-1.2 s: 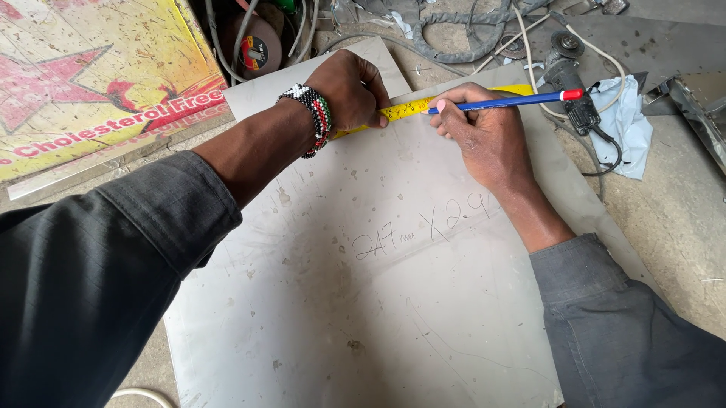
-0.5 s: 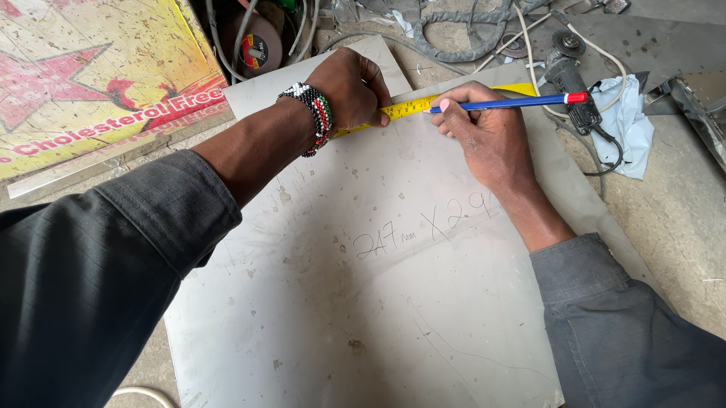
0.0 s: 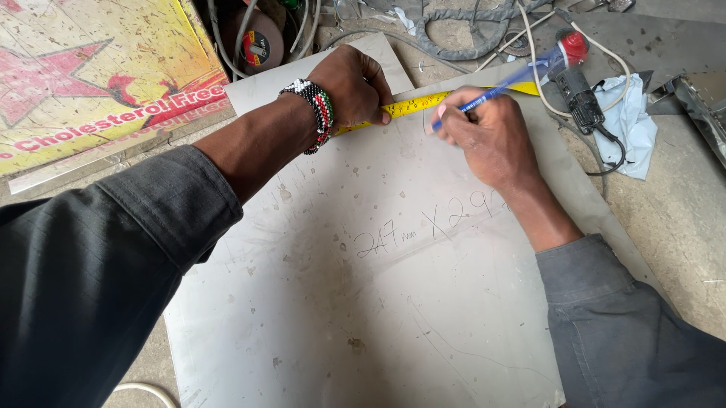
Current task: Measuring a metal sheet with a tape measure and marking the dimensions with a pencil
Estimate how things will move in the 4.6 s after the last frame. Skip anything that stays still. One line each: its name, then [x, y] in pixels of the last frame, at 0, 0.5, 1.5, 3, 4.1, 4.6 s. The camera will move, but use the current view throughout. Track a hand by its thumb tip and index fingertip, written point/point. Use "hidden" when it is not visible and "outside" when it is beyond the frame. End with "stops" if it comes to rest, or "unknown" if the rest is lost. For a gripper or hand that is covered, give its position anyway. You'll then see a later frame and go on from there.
blue pencil with red end: [505, 86] [510, 97] [525, 78] [526, 87] [506, 62] [548, 70]
right hand: [442, 112]/[432, 125] [448, 95]/[434, 103] [465, 81]/[451, 110] [459, 86]/[451, 98] [455, 84]/[455, 120] [478, 75]/[477, 92]

